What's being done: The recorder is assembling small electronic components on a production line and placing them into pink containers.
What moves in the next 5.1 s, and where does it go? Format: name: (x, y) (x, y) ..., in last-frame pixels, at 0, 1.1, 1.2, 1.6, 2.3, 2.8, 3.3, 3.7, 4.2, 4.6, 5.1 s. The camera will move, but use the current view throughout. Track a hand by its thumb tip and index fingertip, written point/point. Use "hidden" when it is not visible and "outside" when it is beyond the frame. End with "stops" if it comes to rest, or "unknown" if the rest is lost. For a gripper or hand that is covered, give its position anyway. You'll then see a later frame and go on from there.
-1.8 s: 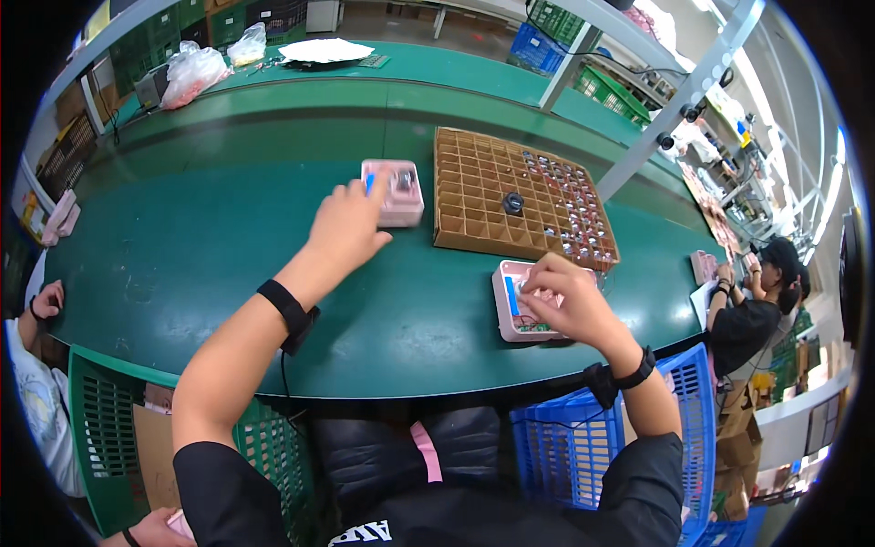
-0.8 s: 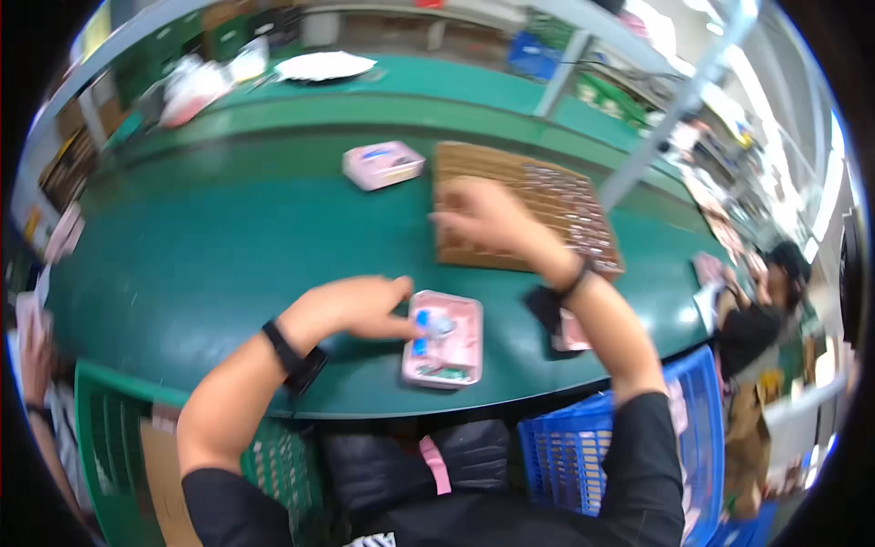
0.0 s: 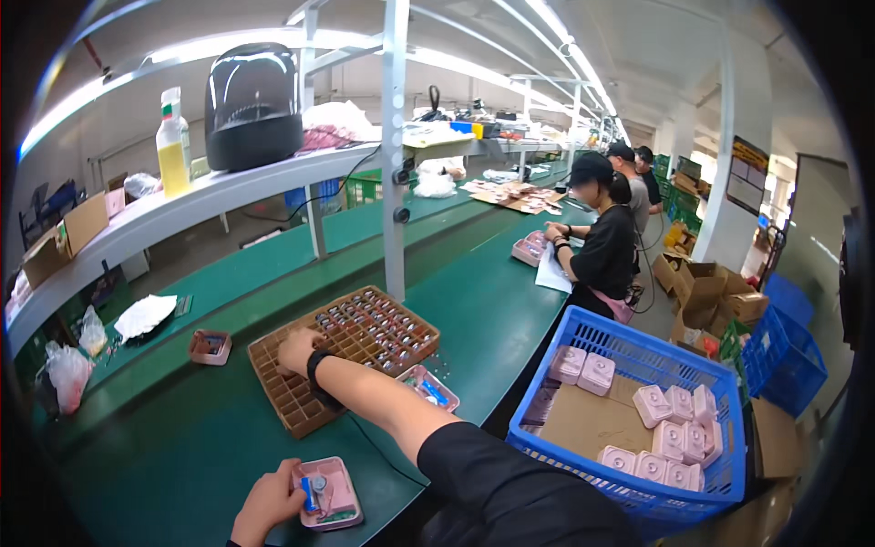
small round motor with wires: hidden hidden (324, 459) (344, 497) (343, 488) (342, 482) (339, 477) (309, 469) (311, 470) (323, 468) (324, 472)
left hand: (305, 488)/(296, 462) (343, 487)/(322, 453) (358, 506)/(341, 471) (349, 512)/(339, 481) (343, 506)/(335, 482) (342, 495)/(331, 478) (335, 489)/(330, 476) (307, 494)/(296, 484) (301, 493)/(292, 484) (307, 489)/(301, 478) (312, 490)/(304, 480)
right hand: (288, 362)/(293, 342) (304, 421)/(299, 428) (337, 430)/(329, 438) (363, 481)/(355, 492) (365, 504)/(339, 489) (362, 498)/(346, 483) (359, 502)/(340, 480) (375, 513)/(330, 473) (366, 511)/(339, 478) (366, 517)/(339, 486) (367, 518)/(337, 486)

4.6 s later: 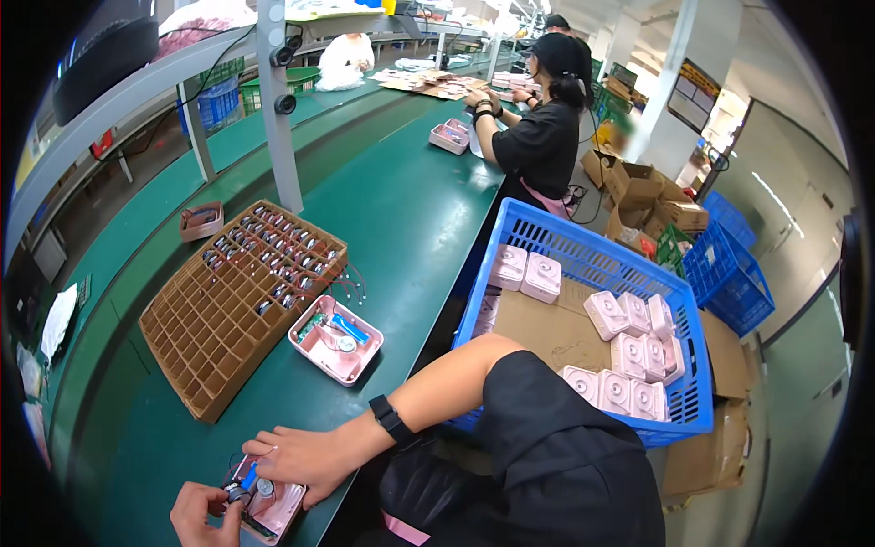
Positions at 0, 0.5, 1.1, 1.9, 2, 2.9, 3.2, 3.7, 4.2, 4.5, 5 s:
pink plastic case with electronics: (265, 496) (268, 493) (271, 490) (271, 490) (273, 489) (272, 489) (275, 479) (261, 473) (290, 490) (283, 489) (283, 488)
small round motor with wires: (235, 492) (240, 493) (230, 492) (232, 495) (231, 492) (227, 498) (210, 489) (219, 496) (243, 501) (244, 490) (245, 484)
left hand: (237, 507)/(225, 498) (243, 504)/(229, 497) (237, 504)/(224, 499) (238, 509)/(226, 503) (237, 507)/(224, 501) (240, 500)/(229, 496) (224, 497)/(212, 493) (233, 499)/(220, 495) (256, 502)/(244, 497) (258, 495)/(246, 491) (259, 492)/(249, 486)
right hand: (314, 503)/(272, 477) (316, 503)/(270, 477) (317, 501)/(275, 475) (321, 493)/(275, 469) (324, 491)/(275, 466) (328, 498)/(243, 444) (325, 489)/(252, 435) (304, 476)/(239, 444) (344, 488)/(284, 456) (335, 491)/(282, 460) (339, 495)/(289, 459)

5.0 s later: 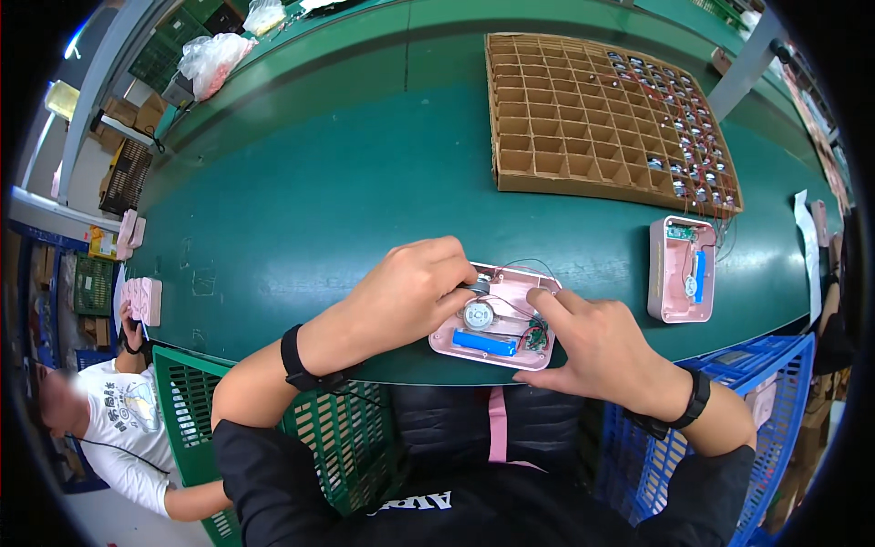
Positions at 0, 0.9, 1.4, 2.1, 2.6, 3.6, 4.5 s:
pink plastic case with electronics: (495, 316) (482, 331) (455, 335) (450, 302) (444, 293) (459, 285) (457, 284)
small round motor with wires: (479, 284) hidden hidden (507, 233) stops
left hand: (469, 295)/(468, 281) (469, 293)/(470, 283) (470, 280)/(482, 270) (474, 326)/(487, 317) (476, 312)/(483, 303) (483, 309)/(494, 300) (486, 310)/(496, 308)
right hand: (529, 377)/(539, 304) (551, 357)/(548, 306) (580, 297)/(557, 303) (547, 291)/(529, 274) (523, 300)/(503, 290) (531, 308)/(521, 296) (519, 307)/(522, 294)

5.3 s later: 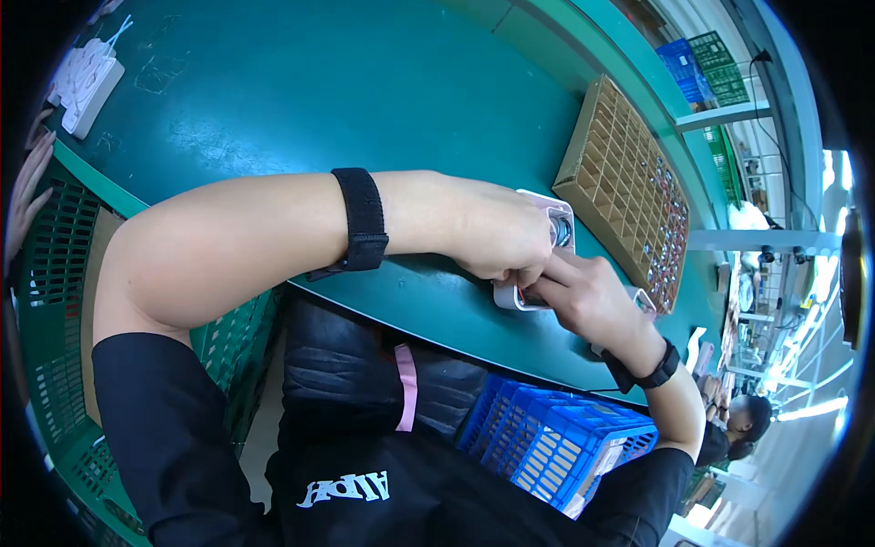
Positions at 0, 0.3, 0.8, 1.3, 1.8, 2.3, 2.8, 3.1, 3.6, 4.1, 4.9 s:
pink plastic case with electronics: (536, 250) (558, 262) (575, 262) (624, 224) (716, 100) stops
pink plastic case with electronics: (643, 304) (643, 304) (643, 304) (632, 330) (569, 314) (528, 270) (554, 273) (554, 273) (554, 273) (543, 275) (529, 278)
small round motor with wires: (561, 230) (561, 230) (561, 230) (577, 191) (721, 101) stops
small round motor with wires: hidden hidden hidden (653, 253) (653, 253) (633, 245) (661, 216) (580, 322) (557, 247) (540, 236) (523, 241)
left hand: (504, 281)/(506, 281) (492, 278)/(499, 278) (492, 283)/(501, 282) (447, 193)/(456, 175) (510, 275)/(525, 242) (512, 250)/(539, 215) (561, 243)/(588, 205) (526, 322)/(578, 292) (549, 254)/(554, 228) (516, 235)/(527, 221) (496, 247)/(503, 237)
right hand: (538, 301)/(530, 286) (543, 286)/(535, 276) (536, 287)/(519, 271) (647, 331)/(663, 319) (596, 338)/(600, 322) (640, 250)/(651, 240) (677, 236)/(685, 237) (615, 305)/(627, 303) (588, 293)/(593, 256) (494, 316)/(568, 234) (481, 321)/(557, 242)

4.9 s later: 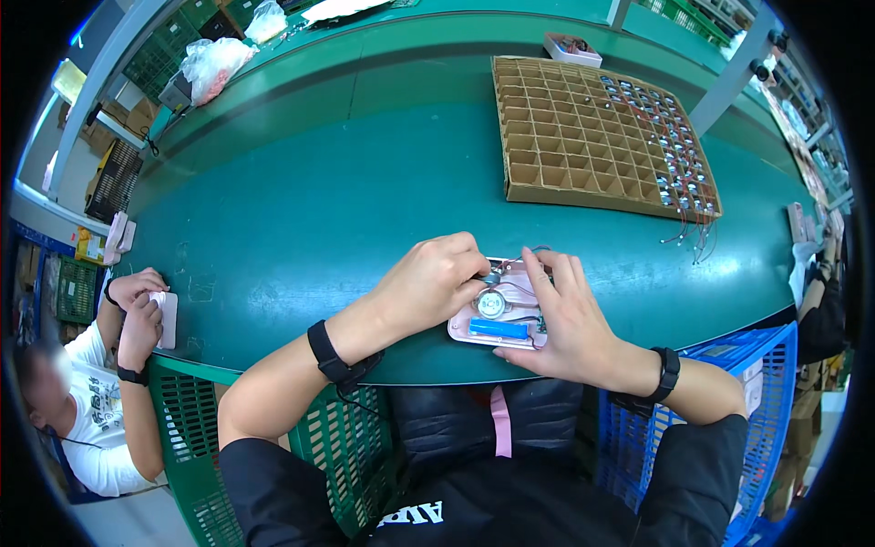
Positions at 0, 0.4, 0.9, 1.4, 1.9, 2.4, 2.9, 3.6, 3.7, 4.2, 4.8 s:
pink plastic case with electronics: (498, 304) (497, 306) (506, 303) (499, 288) (504, 278) (510, 276) (522, 273) (507, 276) (504, 268) (455, 58) (455, 58)
small round motor with wires: (492, 271) (496, 275) (490, 276) (486, 264) (481, 250) (481, 250) (481, 250) (450, 281) (437, 276) (344, 85) (344, 85)
left hand: (481, 285)/(482, 275) (481, 285)/(485, 274) (480, 286)/(484, 271) (483, 262)/(498, 247) (472, 329)/(478, 322) (477, 326)/(476, 322) (478, 326)/(480, 324) (472, 338)/(471, 317) (461, 322)/(457, 300) (431, 236)/(418, 227) (424, 237)/(411, 233)
right hand: (508, 350)/(528, 249) (507, 345)/(522, 252) (564, 259)/(543, 240) (551, 297)/(536, 286) (539, 310)/(524, 300) (524, 317)/(516, 306) (530, 315)/(515, 314) (512, 318)/(499, 317) (550, 535)/(542, 540) unknown

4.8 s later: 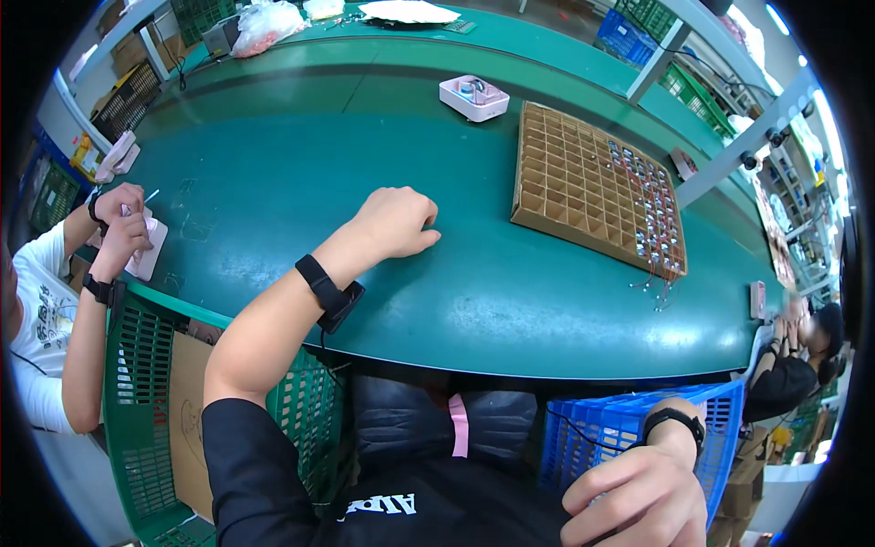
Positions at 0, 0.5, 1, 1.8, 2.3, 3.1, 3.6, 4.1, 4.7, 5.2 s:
left hand: (429, 234)/(417, 227) (424, 246)/(416, 236) (413, 254)/(408, 243) (435, 271)/(431, 257) (427, 272)/(429, 256) (425, 272)/(426, 254) (398, 274)/(399, 259) (456, 277)/(449, 264) (471, 265)/(464, 252) (468, 271)/(461, 257)
right hand: outside (559, 388)/(559, 384) (496, 344)/(497, 330) (483, 355)/(501, 346) (484, 343)/(483, 334) (477, 345)/(470, 332) (476, 343)/(479, 339) (518, 351)/(515, 347) (524, 348)/(527, 345) (526, 351)/(528, 352)

